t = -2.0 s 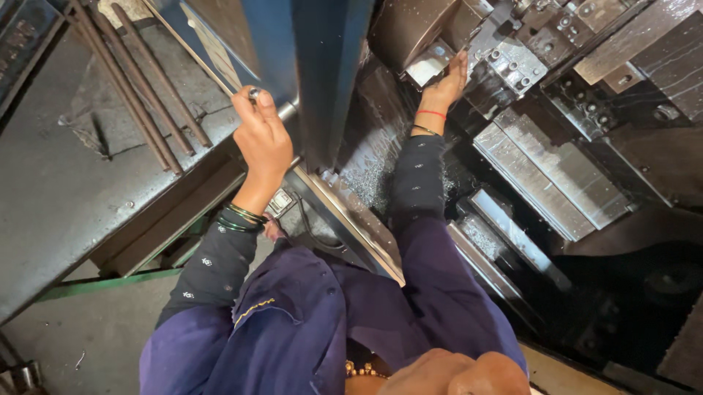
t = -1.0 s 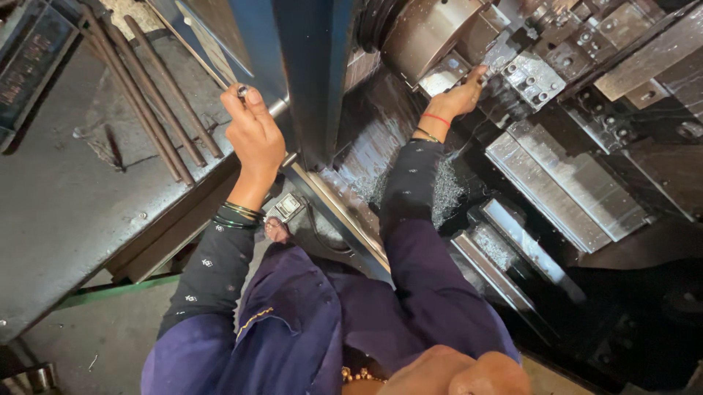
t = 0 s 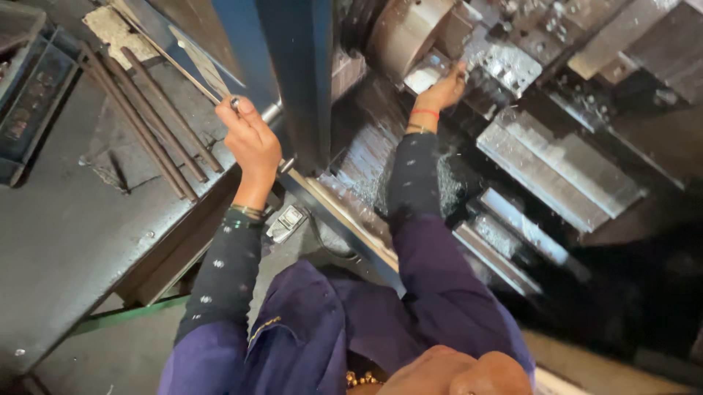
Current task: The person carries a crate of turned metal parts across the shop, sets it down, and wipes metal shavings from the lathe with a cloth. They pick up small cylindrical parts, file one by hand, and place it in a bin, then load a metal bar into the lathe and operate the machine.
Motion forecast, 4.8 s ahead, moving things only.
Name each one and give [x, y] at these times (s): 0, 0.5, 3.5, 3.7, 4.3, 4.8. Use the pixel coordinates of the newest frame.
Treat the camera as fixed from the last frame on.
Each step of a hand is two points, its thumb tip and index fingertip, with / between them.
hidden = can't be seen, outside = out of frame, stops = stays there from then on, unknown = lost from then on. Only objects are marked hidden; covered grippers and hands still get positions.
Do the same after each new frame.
blue sliding lathe door: [233, 53] [270, 99] [445, 292] [444, 289] [448, 302] [452, 316]
small steel bushing: [234, 103] [267, 95] hidden hidden hidden hidden
left hand: [244, 102]/[239, 96] [235, 92]/[242, 82] [568, 326]/[577, 319] [569, 332]/[579, 325] [577, 333]/[585, 327] [578, 338]/[584, 304]
right hand: [471, 53]/[458, 53] [512, 317]/[546, 324] outside outside outside outside

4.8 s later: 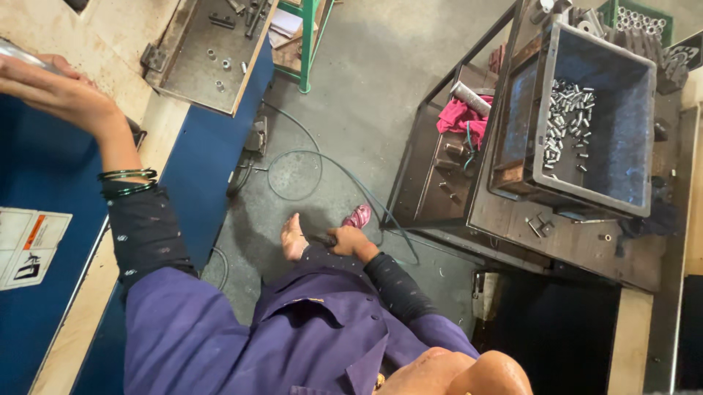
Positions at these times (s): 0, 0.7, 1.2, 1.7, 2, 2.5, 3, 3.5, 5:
air blow gun with thin nozzle: [324, 239] [314, 240] [310, 244] [309, 244] [310, 244] [313, 242] [342, 213] [421, 218] [374, 231]
blue sliding lathe door: [44, 197] [33, 197] [24, 200] [24, 200] [25, 200] [29, 200] [39, 195] [53, 188] [13, 227]
left hand: [11, 42]/outside [23, 60]/outside [3, 72]/outside outside outside outside [5, 66]/outside [39, 55]/outside [253, 152]/[258, 148]
right hand: [329, 250]/[327, 234] [324, 251]/[315, 234] [322, 253]/[312, 236] [319, 253]/[311, 239] [319, 252]/[311, 237] [316, 253]/[313, 235] [349, 232]/[348, 209] [414, 241]/[427, 226] [382, 250]/[387, 234]

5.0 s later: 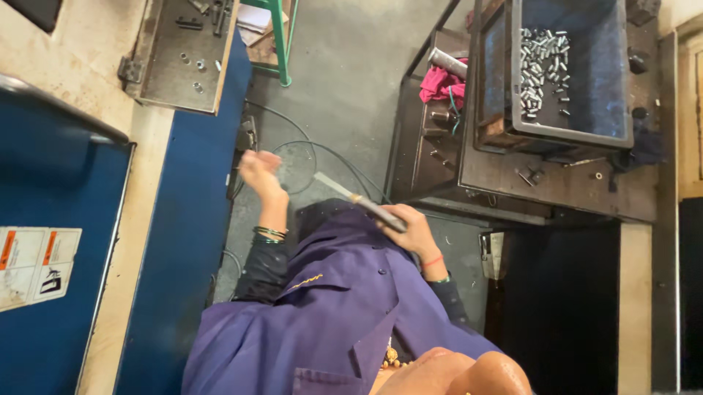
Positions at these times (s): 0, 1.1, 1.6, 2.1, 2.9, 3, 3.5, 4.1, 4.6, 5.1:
air blow gun with thin nozzle: [371, 207] [395, 181] [412, 182] [405, 177] [379, 130] [376, 131] [367, 125] [367, 130] [373, 128] [367, 128]
small steel bushing: [198, 87] [198, 87] [198, 87] [198, 87] [193, 80] [192, 80] [288, 84] hidden hidden hidden
small steel bushing: [200, 65] [200, 65] [200, 65] [200, 65] [200, 65] [200, 65] [200, 65] [200, 65] [200, 65] [284, 83]
left hand: [241, 149]/[245, 145] [304, 119]/[302, 112] [322, 120]/[322, 112] [307, 127]/[306, 120] [198, 74]/[184, 73] [195, 70]/[184, 72] [283, 68]/[291, 75] [277, 70]/[281, 68] [210, 63]/[198, 61] [286, 63]/[296, 73]
right hand: [381, 225]/[384, 208] [411, 198]/[411, 184] [424, 200]/[423, 185] [418, 192]/[417, 176] [390, 148]/[390, 130] [387, 148]/[387, 131] [379, 142]/[380, 127] stops

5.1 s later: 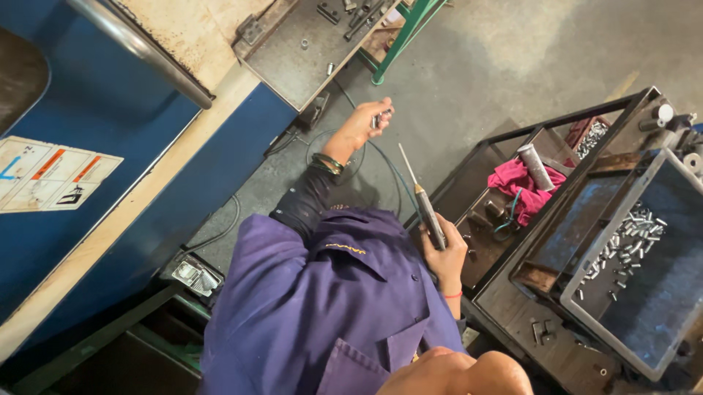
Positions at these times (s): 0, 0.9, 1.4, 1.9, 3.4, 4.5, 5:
small steel bushing: [330, 68] [330, 68] [330, 68] hidden [327, 68] [393, 135] [380, 133]
left hand: [391, 96]/[394, 109] [324, 44]/[316, 51] [320, 36]/[311, 25] [350, 29]/[337, 20] [336, 62]/[328, 51] [401, 119]/[407, 119] [391, 120]/[396, 118]
right hand: [425, 228]/[434, 213] [422, 226]/[433, 210] [423, 230]/[432, 211] [425, 224]/[434, 209] [423, 229]/[429, 209] [425, 236]/[436, 219] [418, 242]/[428, 222]

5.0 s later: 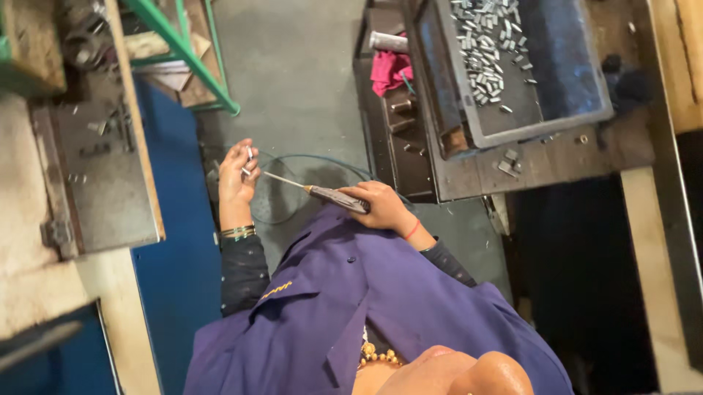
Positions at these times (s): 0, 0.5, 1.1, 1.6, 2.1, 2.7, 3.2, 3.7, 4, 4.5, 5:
air blow gun with thin nozzle: [325, 194] [347, 190] [356, 180] [476, 188] [549, 166] [582, 216] [566, 223] [485, 203] [451, 201] [446, 207] [458, 206]
small steel bushing: [248, 165] [265, 149] [262, 136] [412, 93] [459, 130] hidden hidden hidden hidden hidden hidden
small steel bushing: [583, 139] [583, 139] [583, 139] [583, 139] [583, 139] [583, 139] [514, 123] [437, 104] [377, 100] [385, 114] [399, 109]
left hand: [244, 147]/[247, 140] [256, 125]/[264, 132] [253, 112]/[263, 121] [420, 81]/[418, 68] [465, 132]/[464, 117] [545, 161]/[559, 147] [546, 161]/[555, 156] [426, 91]/[431, 83] [367, 85]/[373, 81] [377, 96]/[382, 92] [393, 95]/[393, 92]
right hand: [350, 212]/[338, 192] [361, 214]/[355, 193] [364, 207]/[363, 183] [452, 204]/[459, 195] [512, 183]/[513, 175] [539, 226]/[547, 219] [527, 230]/[532, 225] [465, 222]/[474, 212] [435, 223]/[445, 209] [430, 227]/[441, 212] [440, 227]/[452, 211]

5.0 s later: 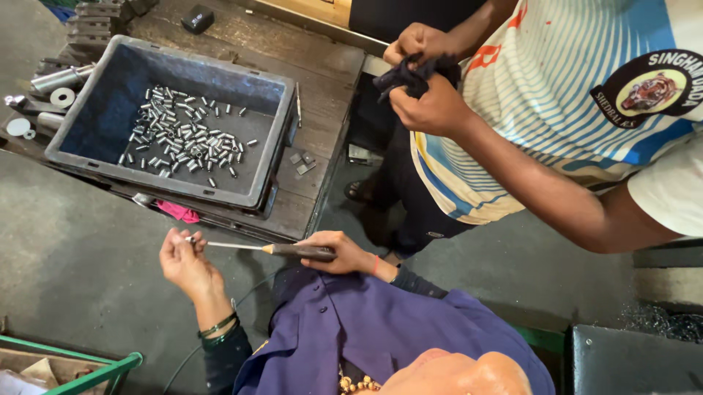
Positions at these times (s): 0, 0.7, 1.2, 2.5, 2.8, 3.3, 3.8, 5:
air blow gun with thin nozzle: [286, 250] [305, 211] [288, 196] [226, 166] stops
small steel bushing: [190, 239] [223, 177] [194, 188] hidden hidden hidden hidden hidden
dark blue cloth: [409, 77] [409, 77] [409, 77] [409, 77] [409, 77] [409, 77] [318, 34] [330, 86]
left hand: [177, 235]/[176, 232] [212, 176]/[216, 165] [182, 187]/[183, 177] [244, 271]/[238, 264] [245, 266]/[240, 260] [241, 283]/[236, 277] [243, 306]/[239, 301] [275, 244]/[276, 237]
right hand: [306, 263]/[297, 246] [320, 227]/[318, 218] [303, 214]/[301, 207] [253, 196]/[249, 158] [307, 158]/[309, 151] [318, 90]/[332, 62] [323, 75]/[325, 75] [397, 239]/[399, 233]

